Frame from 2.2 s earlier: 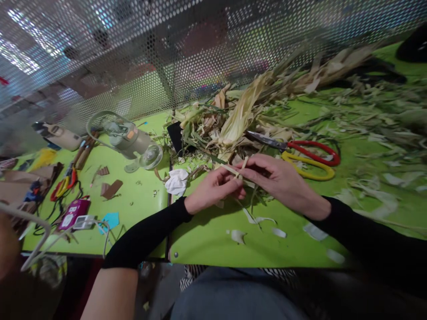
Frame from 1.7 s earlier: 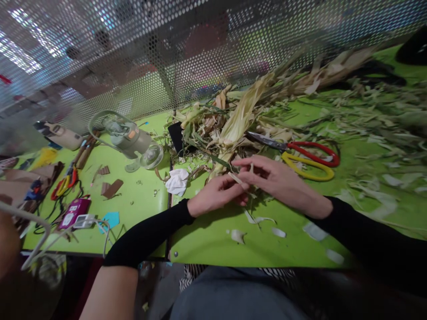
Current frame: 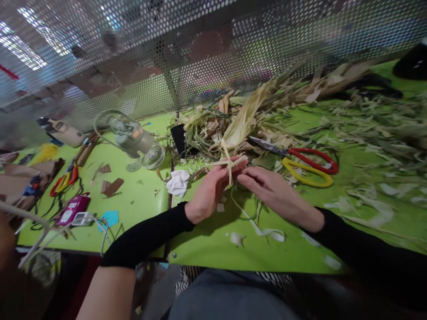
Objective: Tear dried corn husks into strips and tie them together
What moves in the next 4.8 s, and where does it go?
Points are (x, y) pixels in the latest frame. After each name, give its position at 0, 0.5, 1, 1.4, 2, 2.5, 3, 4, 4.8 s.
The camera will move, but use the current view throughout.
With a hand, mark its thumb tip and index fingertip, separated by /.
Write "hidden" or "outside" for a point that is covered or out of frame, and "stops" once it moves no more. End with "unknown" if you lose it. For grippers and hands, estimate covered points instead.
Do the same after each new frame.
knotted corn husk strips: (230, 164) (239, 172) (238, 173) (243, 177) (236, 171) (236, 178) (238, 176) (246, 181) (239, 170)
left hand: (229, 167)/(241, 160) (237, 174)/(243, 173) (244, 175)/(245, 176) (249, 182)/(249, 185) (242, 171)/(236, 170) (247, 183)/(237, 178) (245, 176)/(239, 178) (253, 187)/(251, 189) (233, 162)/(245, 169)
right hand: (236, 173)/(240, 184) (236, 182)/(249, 195) (246, 167)/(249, 176) (253, 171)/(262, 186) (239, 178)/(242, 184) (234, 188)/(247, 196) (239, 172)/(238, 174) (239, 176)/(236, 179) (244, 165)/(246, 169)

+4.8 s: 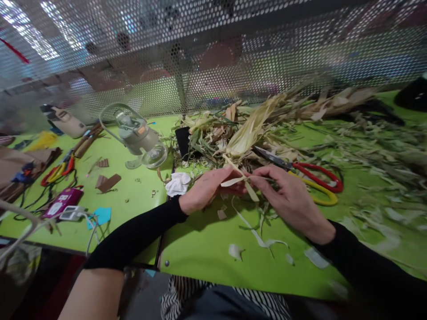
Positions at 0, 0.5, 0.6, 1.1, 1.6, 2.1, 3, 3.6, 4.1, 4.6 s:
knotted corn husk strips: (244, 178) (244, 175) (244, 176) (241, 180) (240, 171) (244, 183) (251, 190) (241, 180) (237, 172) (241, 181)
left hand: (240, 168)/(250, 177) (245, 178)/(248, 175) (245, 180)/(249, 175) (250, 180)/(244, 181) (238, 172)/(250, 165) (251, 188)/(242, 180) (251, 183)/(244, 187) (247, 185)/(247, 180) (237, 174)/(244, 174) (247, 182)/(244, 178)
right hand: (250, 173)/(251, 178) (245, 178)/(249, 186) (246, 179)/(248, 186) (248, 186)/(263, 203) (240, 185)/(242, 188) (264, 176)/(251, 183) (252, 192)/(255, 201) (246, 182)/(247, 189) (257, 170)/(253, 186) (239, 193)/(257, 207)

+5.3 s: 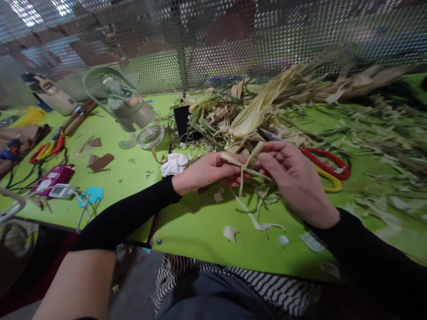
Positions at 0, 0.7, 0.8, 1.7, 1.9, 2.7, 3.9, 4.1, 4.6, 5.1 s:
knotted corn husk strips: (244, 167) (246, 161) (242, 162) (237, 161) (240, 164) (240, 159) (240, 148) (240, 148) (257, 157) (241, 159)
left hand: (244, 168)/(249, 166) (244, 164)/(254, 159) (243, 158)/(251, 156) (244, 159)/(243, 162) (239, 166)/(246, 166) (237, 159)/(246, 159) (229, 143)/(244, 143) (236, 150)/(244, 146) (234, 169)/(257, 150) (242, 158)/(244, 156)
right hand: (254, 152)/(256, 152) (252, 157)/(251, 160) (249, 159)/(249, 162) (248, 166)/(253, 180) (253, 156)/(247, 161) (270, 143)/(266, 147) (253, 157)/(256, 165) (240, 168)/(243, 167) (255, 160)/(254, 164) (250, 167)/(247, 159)

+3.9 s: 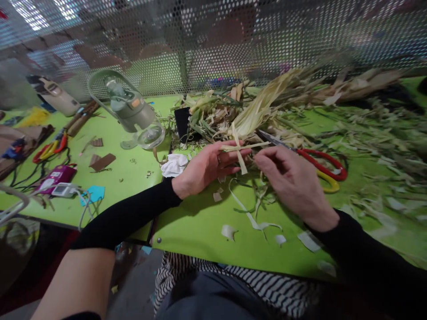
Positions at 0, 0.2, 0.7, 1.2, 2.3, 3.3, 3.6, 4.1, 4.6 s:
knotted corn husk strips: (239, 148) (239, 149) (255, 157) (239, 159) (240, 166) (238, 169) (239, 170) (242, 168) (246, 162)
left hand: (227, 143)/(242, 144) (234, 150)/(243, 147) (233, 169)/(255, 151) (241, 159)/(242, 156) (241, 165)/(240, 163) (237, 175)/(240, 172) (251, 176)/(242, 171) (257, 174)/(241, 172) (247, 169)/(239, 169)
right hand: (251, 157)/(254, 166) (239, 168)/(242, 167) (253, 161)/(252, 164) (248, 167)/(245, 160) (239, 166)/(246, 167) (241, 175)/(237, 174) (243, 173)/(241, 173) (246, 168)/(245, 167) (249, 162)/(254, 153)

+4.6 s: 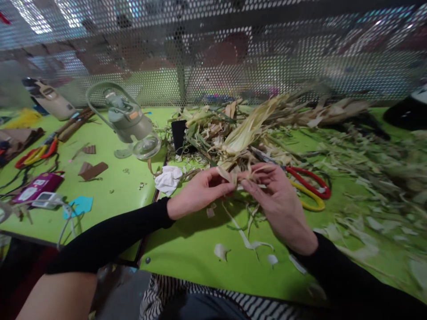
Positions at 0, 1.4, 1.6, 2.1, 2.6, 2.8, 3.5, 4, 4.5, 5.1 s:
knotted corn husk strips: (238, 178) (232, 176) (234, 183) (234, 185) (235, 185) (236, 185) (240, 186) (241, 185) (234, 188) (235, 189)
left hand: (238, 185)/(231, 185) (234, 177)/(226, 177) (242, 184)/(231, 183) (239, 187)/(233, 185) (235, 191)/(235, 185) (235, 191)/(236, 185) (240, 188)/(243, 184) (240, 187)/(244, 187) (234, 190)/(234, 187) (235, 191)/(234, 187)
right hand: (240, 178)/(245, 169) (243, 181)/(239, 178) (242, 183)/(236, 180) (237, 195)/(230, 195) (239, 191)/(233, 191) (242, 191)/(235, 190) (243, 190)/(238, 185) (249, 188)/(240, 188) (237, 190)/(233, 190) (241, 189)/(239, 193)

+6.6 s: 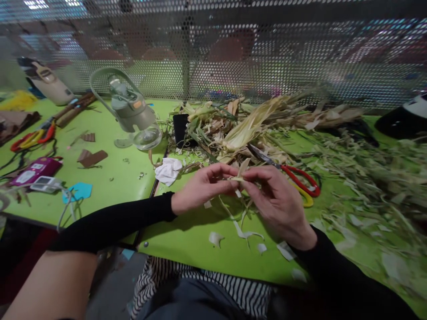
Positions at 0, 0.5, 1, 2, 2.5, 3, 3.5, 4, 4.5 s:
knotted corn husk strips: (239, 179) (241, 180) (237, 174) (239, 176) (236, 175) (233, 172) (231, 177) (239, 182) (240, 174)
left hand: (243, 184)/(237, 175) (241, 182)/(238, 175) (239, 178)/(233, 172) (241, 181)/(240, 174) (237, 175)/(233, 176) (238, 172)/(240, 171) (233, 178)/(238, 175) (242, 186)/(239, 178) (240, 178)/(238, 172)
right hand: (244, 180)/(240, 177) (247, 179)/(242, 178) (241, 176)/(242, 174) (247, 171)/(245, 173) (240, 175)/(242, 175) (236, 178)/(239, 171) (233, 182)/(232, 181) (239, 173)/(241, 179) (250, 173)/(243, 167)

